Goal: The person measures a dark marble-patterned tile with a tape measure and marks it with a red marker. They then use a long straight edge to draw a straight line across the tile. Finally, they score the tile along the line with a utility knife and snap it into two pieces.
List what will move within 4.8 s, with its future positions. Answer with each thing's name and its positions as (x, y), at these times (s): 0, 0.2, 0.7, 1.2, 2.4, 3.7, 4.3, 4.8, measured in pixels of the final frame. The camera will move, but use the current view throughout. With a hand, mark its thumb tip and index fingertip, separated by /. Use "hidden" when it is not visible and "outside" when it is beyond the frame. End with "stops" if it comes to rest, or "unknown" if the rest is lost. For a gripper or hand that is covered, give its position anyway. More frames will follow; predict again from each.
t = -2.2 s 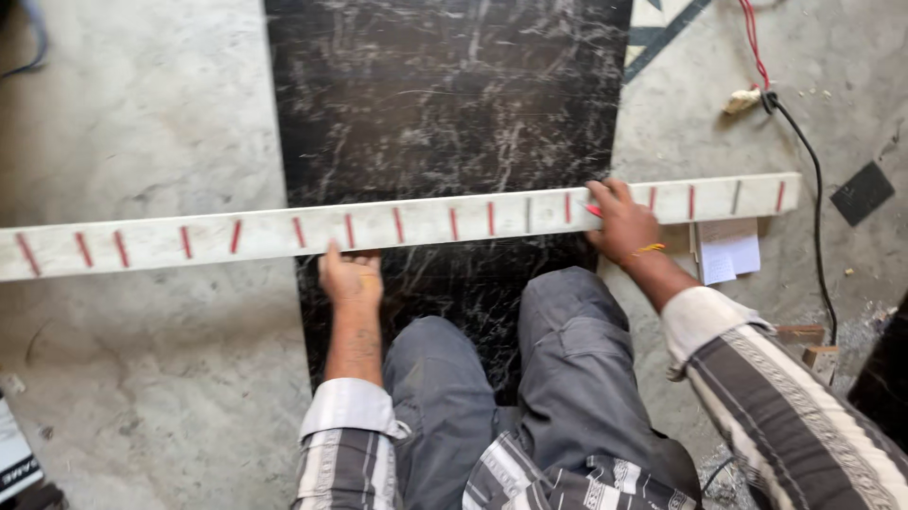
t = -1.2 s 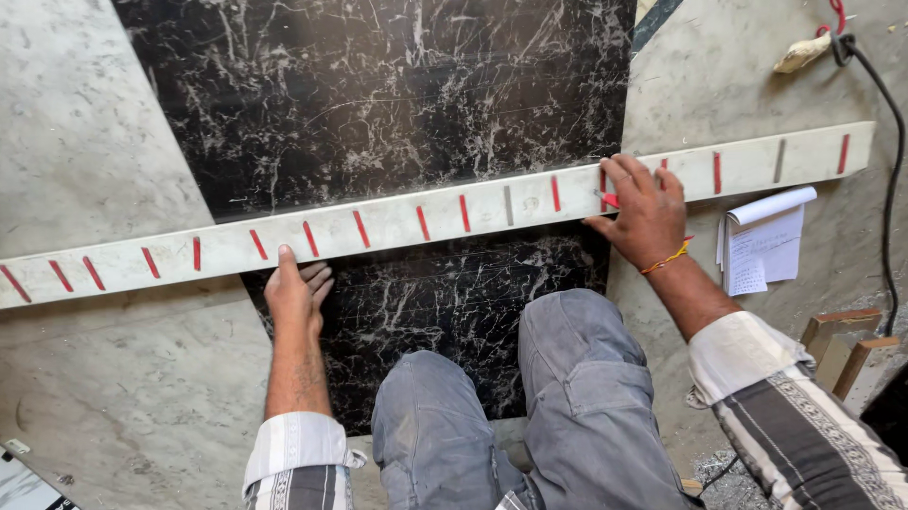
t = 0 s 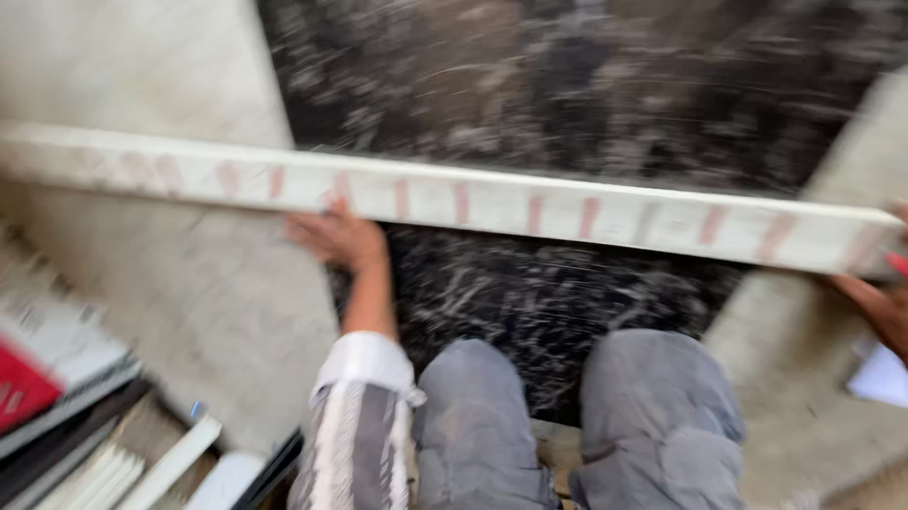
long white straight edge with red marks: (402, 198) (419, 191) (428, 184) (412, 192) (456, 203) (410, 190) (466, 194) (427, 191)
red utility knife: (897, 264) hidden hidden hidden (895, 275) (905, 264) (828, 179) (663, 183)
left hand: (331, 191)/(280, 209) (342, 191)/(290, 203) (352, 184)/(297, 193) (339, 192)/(288, 205) (318, 199)/(273, 210) (338, 187)/(284, 198) (405, 188)/(282, 170) (426, 192)/(302, 175)

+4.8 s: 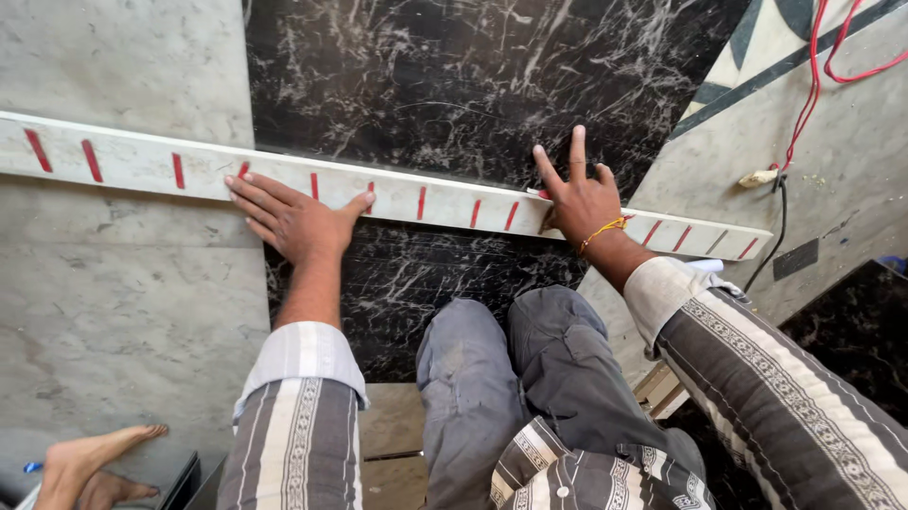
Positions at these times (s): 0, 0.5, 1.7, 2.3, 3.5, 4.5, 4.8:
long white straight edge with red marks: (370, 194) (379, 190) (375, 180) (376, 177) (373, 178) (360, 181) (370, 177)
red utility knife: (545, 194) (553, 192) (330, 133) (289, 131) (453, 170) (646, 206) (537, 151)
left hand: (368, 195)/(241, 175) (379, 193)/(255, 172) (383, 182)/(247, 158) (388, 181)/(254, 154) (375, 187)/(246, 161) (360, 186)/(228, 162) (371, 181)/(238, 158)
right hand: (552, 205)/(536, 147) (557, 220)/(543, 146) (342, 141)/(363, 131) (307, 138)/(318, 124) (477, 178)/(486, 171) (667, 218)/(677, 210) (549, 164)/(565, 156)

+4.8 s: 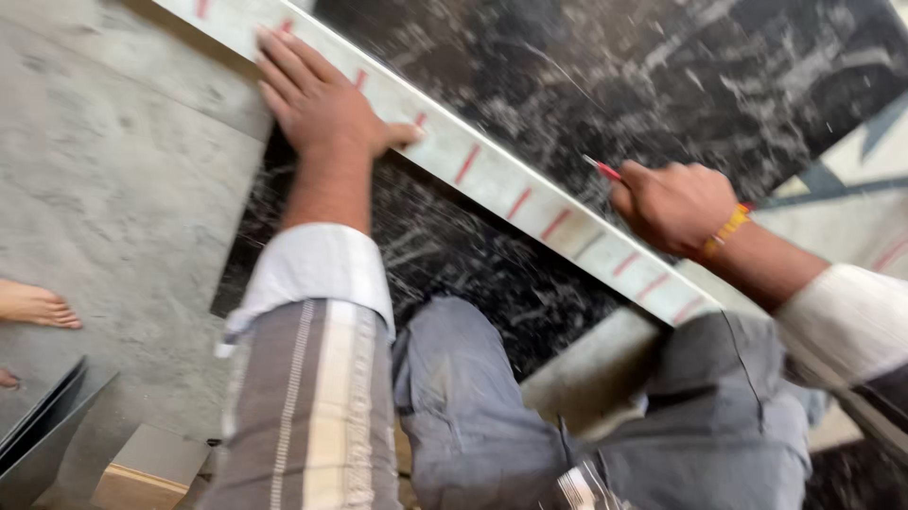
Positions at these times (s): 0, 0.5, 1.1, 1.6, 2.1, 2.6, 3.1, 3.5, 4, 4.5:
long white straight edge with red marks: (418, 125) (427, 123) (431, 122) (417, 128) (403, 126) (434, 108) (445, 129) (430, 141) (433, 109) (445, 127)
red utility knife: (609, 173) (358, 26) (349, 24) (628, 238) (712, 281) (593, 229) (591, 238) (581, 242) (592, 226) (600, 276)
left hand: (418, 130)/(284, 35) (432, 135)/(294, 34) (434, 134)/(302, 35) (416, 135)/(286, 44) (403, 132)/(282, 36) (430, 120)/(299, 26) (359, 246)/(268, 246) (389, 267)/(294, 258) (403, 254)/(303, 249) (405, 245)/(304, 235)
right hand: (618, 191)/(636, 190) (371, 41)/(391, 32) (372, 52)/(390, 31) (637, 253)/(652, 246) (706, 298)/(721, 285) (574, 261)/(612, 195) (572, 265)/(610, 202) (569, 267)/(603, 207) (574, 261)/(609, 194) (582, 307)/(610, 267)

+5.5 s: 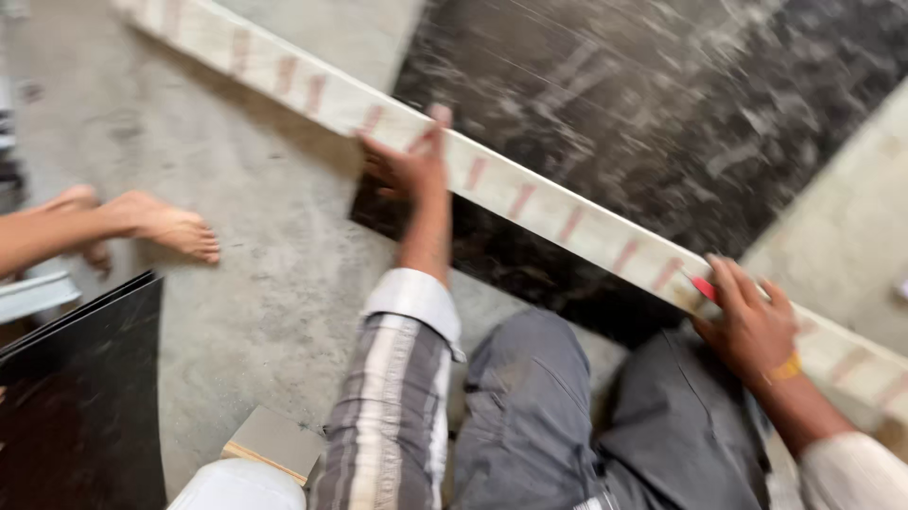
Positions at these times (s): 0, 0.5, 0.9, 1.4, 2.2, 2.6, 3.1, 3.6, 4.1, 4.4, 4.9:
long white straight edge with red marks: (475, 173) (482, 195) (480, 197) (474, 200) (486, 197) (487, 195) (483, 197) stops
red utility knife: (704, 288) (683, 283) (762, 315) (760, 324) (770, 323) (772, 320) (768, 323) (761, 327) stops
left hand: (440, 118)/(358, 131) (387, 131)/(312, 144) (378, 133)/(311, 145) (382, 144)/(316, 150) (397, 140)/(340, 137) (398, 139)/(340, 135) (391, 144)/(333, 137) (365, 143)/(312, 137) stops
right hand: (694, 316)/(712, 258) (678, 306)/(707, 259) (740, 341)/(773, 295) (733, 350)/(769, 309) (731, 345)/(775, 313) (736, 342)/(779, 309) (732, 346)/(773, 309) stops

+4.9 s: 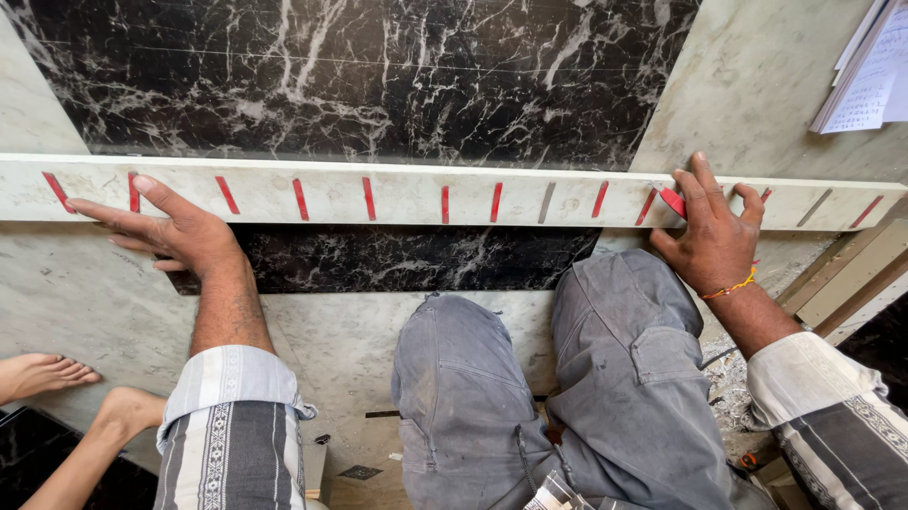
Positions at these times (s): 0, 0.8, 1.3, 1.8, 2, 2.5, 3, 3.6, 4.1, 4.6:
long white straight edge with red marks: (299, 195) (301, 194) (315, 187) (315, 188) (316, 188) (315, 189) (330, 178) (329, 180) (321, 183) (318, 183)
red utility knife: (674, 203) (674, 202) (671, 198) (674, 199) (676, 198) (675, 199) (682, 161) (672, 141) (664, 142) (665, 144)
left hand: (143, 185)/(80, 207) (147, 183)/(82, 204) (168, 169)/(102, 194) (167, 169)/(99, 193) (170, 169)/(101, 194) (166, 172)/(99, 195) (185, 157)/(109, 183) (191, 159)/(116, 184) (153, 138)/(97, 189) (148, 147)/(95, 191)
right hand: (655, 234)/(678, 174) (656, 234)/(680, 173) (660, 225)/(685, 165) (662, 227)/(686, 163) (664, 226)/(687, 163) (664, 226)/(689, 164) (647, 188)/(686, 154) (633, 181)/(678, 121) (625, 183)/(670, 114) (625, 183)/(670, 121)

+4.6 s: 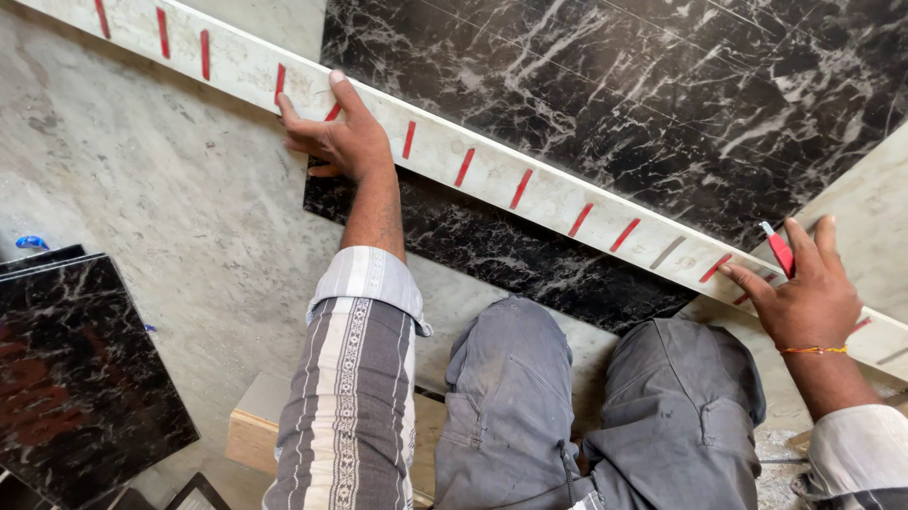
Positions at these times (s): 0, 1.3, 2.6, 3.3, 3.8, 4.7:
long white straight edge with red marks: (464, 166) (505, 165) (447, 164) stops
red utility knife: (780, 251) (796, 272) (767, 309) hidden hidden (777, 304)
left hand: (340, 81)/(276, 99) (316, 61)/(289, 89) (312, 73)/(235, 91) (340, 74)/(256, 94) (341, 88)/(267, 102) (333, 94)/(267, 101)
right hand: (727, 271)/(794, 232) (772, 294)/(827, 248) (739, 323)/(787, 288) unknown

